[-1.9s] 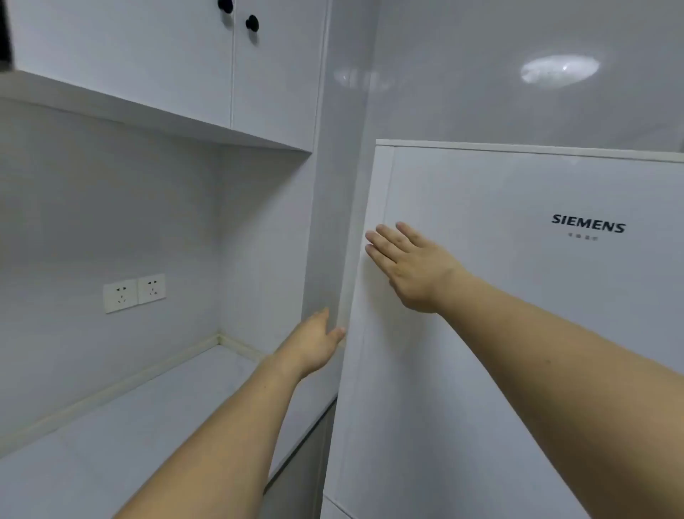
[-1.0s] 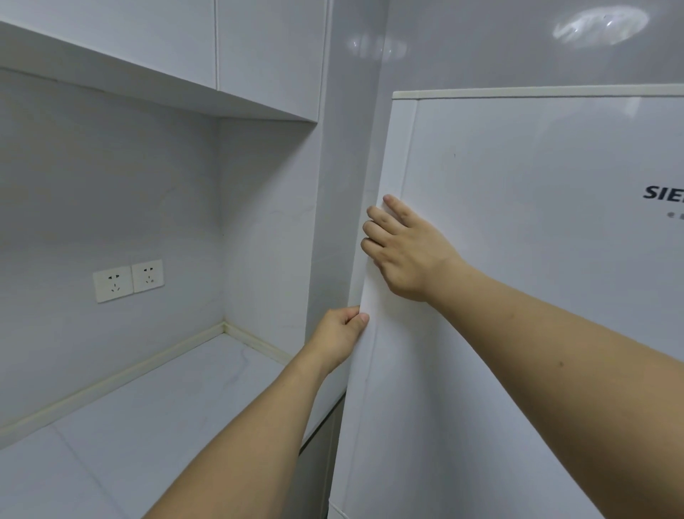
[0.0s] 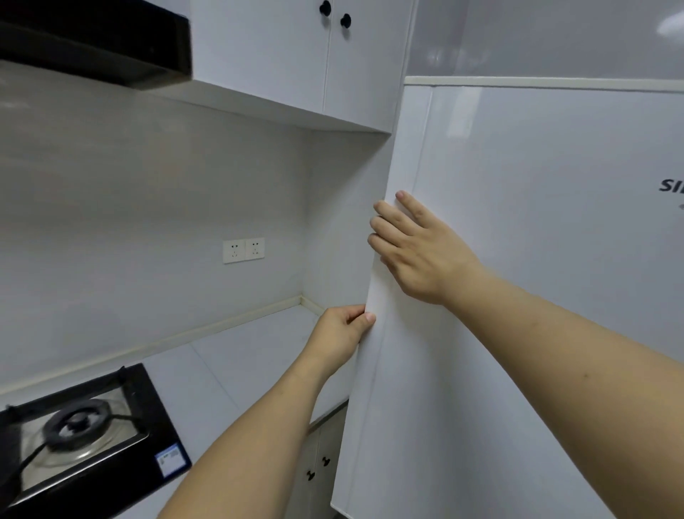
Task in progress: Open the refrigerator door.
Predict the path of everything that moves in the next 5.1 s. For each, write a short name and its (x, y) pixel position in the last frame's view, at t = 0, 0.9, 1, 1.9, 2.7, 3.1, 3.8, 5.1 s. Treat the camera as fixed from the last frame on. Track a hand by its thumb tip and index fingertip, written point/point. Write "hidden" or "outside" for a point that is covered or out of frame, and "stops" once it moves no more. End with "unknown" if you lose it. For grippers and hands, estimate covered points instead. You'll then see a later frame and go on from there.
white refrigerator door: (550, 321) outside outside hidden hidden hidden hidden hidden
left hand: (369, 314)/(385, 314) outside/(376, 495) outside unknown
right hand: (387, 247)/(384, 235) (424, 428)/(396, 353) (458, 499)/(421, 401) unknown

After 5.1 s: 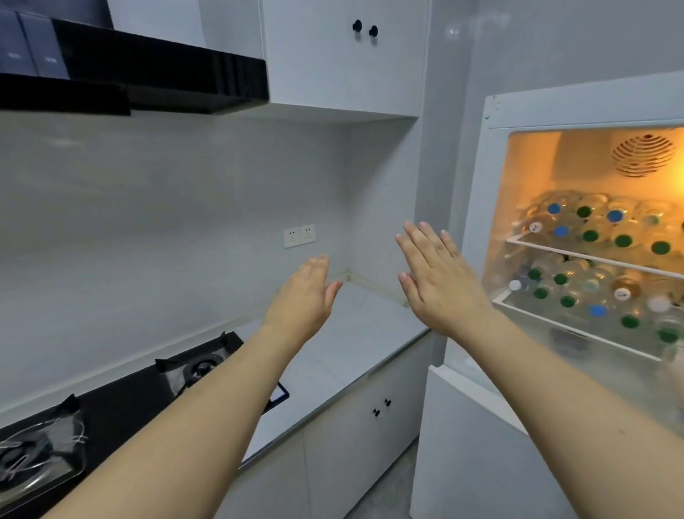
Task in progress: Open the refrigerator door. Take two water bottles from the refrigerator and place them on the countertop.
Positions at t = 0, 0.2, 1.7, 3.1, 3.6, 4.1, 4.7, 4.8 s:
blue-capped water bottle: (556, 204) (556, 204) (556, 204) (562, 196) (554, 198) (513, 218) (400, 255) (385, 261)
green-capped water bottle with white and green label: (589, 207) (589, 207) (589, 207) (589, 207) (585, 200) (561, 211) (445, 274) (427, 279)
left hand: (336, 279)/(322, 255) (365, 267)/(353, 247) (549, 212)/(546, 205) (554, 204)/(554, 209) (547, 210)/(549, 207) (532, 191)/(513, 189) (414, 222)/(394, 223) (394, 233)/(378, 234)
right hand: (402, 269)/(402, 230) (425, 259)/(426, 224) (573, 221)/(586, 199) (589, 214)/(596, 194) (582, 206)/(589, 189) (557, 189)/(574, 174) (438, 228)/(459, 232) (424, 239)/(442, 243)

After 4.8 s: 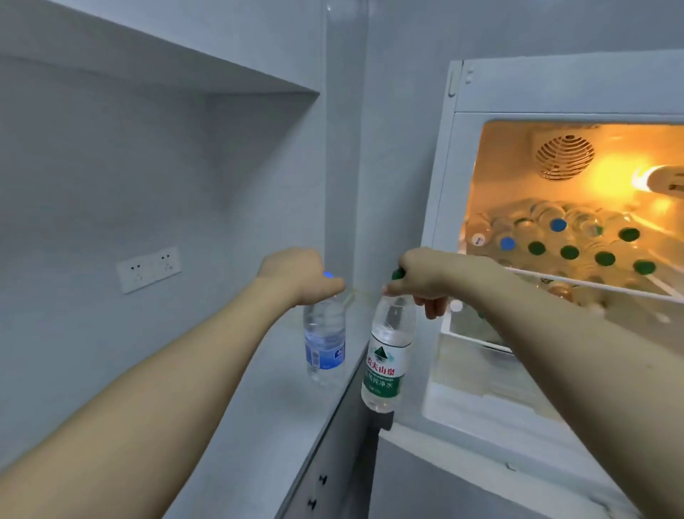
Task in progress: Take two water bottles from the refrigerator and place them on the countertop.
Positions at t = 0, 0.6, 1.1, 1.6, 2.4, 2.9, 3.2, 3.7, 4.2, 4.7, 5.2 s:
blue-capped water bottle: (325, 334) (239, 405) (189, 438) outside hidden hidden hidden hidden hidden hidden hidden
green-capped water bottle with white and green label: (388, 346) (298, 389) (246, 422) outside hidden hidden hidden hidden hidden hidden hidden
left hand: (332, 282)/(305, 288) (236, 372)/(211, 382) (173, 415)/(157, 430) outside unknown
right hand: (383, 289)/(412, 292) (293, 357)/(309, 352) (235, 396)/(249, 385) (113, 512)/(129, 490) unknown

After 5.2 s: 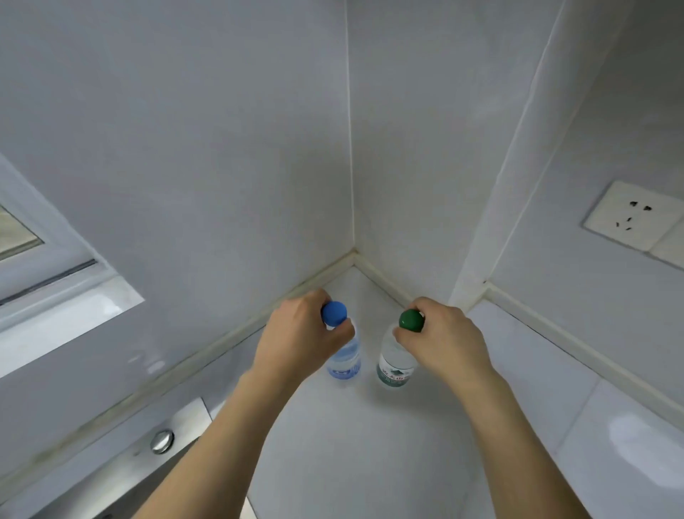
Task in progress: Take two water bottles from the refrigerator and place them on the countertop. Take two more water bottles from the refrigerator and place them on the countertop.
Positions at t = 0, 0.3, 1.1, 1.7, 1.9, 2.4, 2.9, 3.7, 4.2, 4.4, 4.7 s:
blue-capped water bottle: (342, 349) (325, 303) (323, 258) (322, 258) (326, 257) (330, 255) (333, 261) (325, 268) (325, 268) hidden hidden
green-capped water bottle with white and green label: (399, 352) (371, 302) (348, 251) (348, 250) (349, 245) (351, 245) (349, 247) (349, 247) (349, 247) hidden hidden
left hand: (341, 317)/(326, 317) (325, 277)/(314, 276) (324, 239)/(315, 240) (323, 236)/(314, 239) (330, 230)/(320, 231) (331, 230)/(323, 228) (337, 233)/(325, 221) (461, 288)/(444, 248) outside unknown
right hand: (401, 326)/(409, 322) (365, 278)/(375, 273) (341, 228)/(350, 225) (341, 230)/(346, 224) (346, 227)/(347, 220) (346, 226)/(347, 209) (374, 229)/(387, 205) (580, 360)/(639, 293) unknown

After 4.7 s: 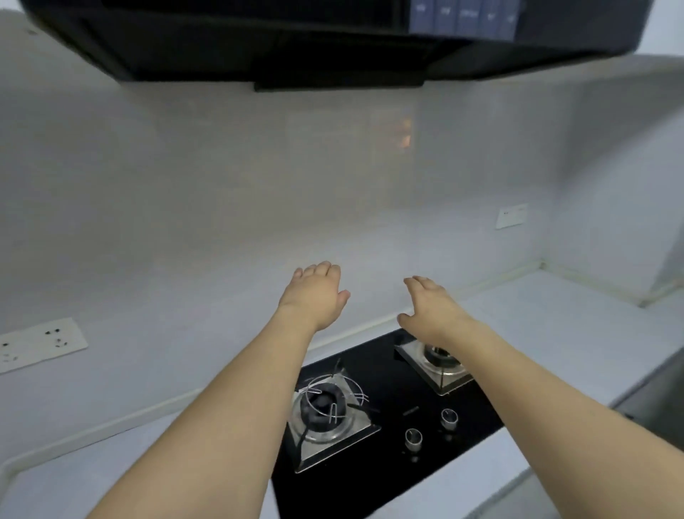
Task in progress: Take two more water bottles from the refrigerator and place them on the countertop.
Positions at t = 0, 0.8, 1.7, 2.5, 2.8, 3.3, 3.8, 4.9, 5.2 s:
left hand: (346, 288)/(334, 265) outside outside outside outside outside outside outside outside
right hand: (400, 310)/(407, 272) outside outside outside outside outside outside outside outside

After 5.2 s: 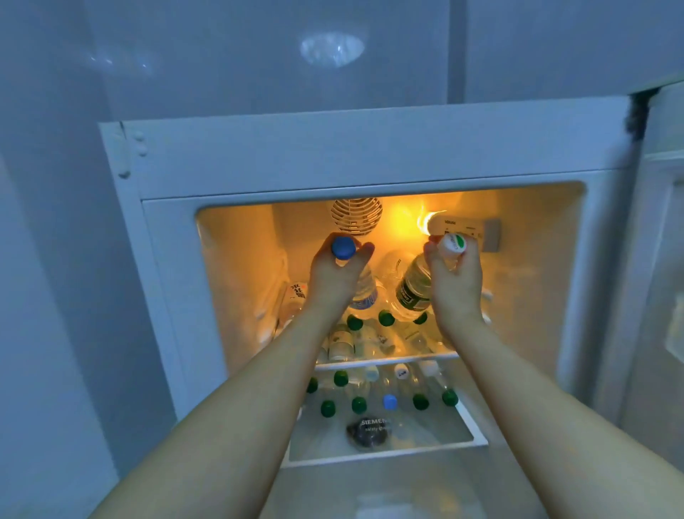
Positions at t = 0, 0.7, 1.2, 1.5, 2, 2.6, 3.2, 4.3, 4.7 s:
blue-capped water bottle: (358, 281) (324, 395) (215, 510) outside outside hidden hidden hidden hidden
white-capped water bottle with dark green label: (424, 279) (433, 391) (343, 477) (233, 505) outside outside hidden hidden hidden
left hand: (368, 242)/(358, 244) (324, 315)/(320, 330) (215, 422)/(213, 431) (80, 468)/(78, 477) outside unknown
right hand: (429, 242)/(443, 229) (420, 302)/(429, 303) (320, 383)/(326, 379) (203, 419)/(210, 419) outside outside unknown

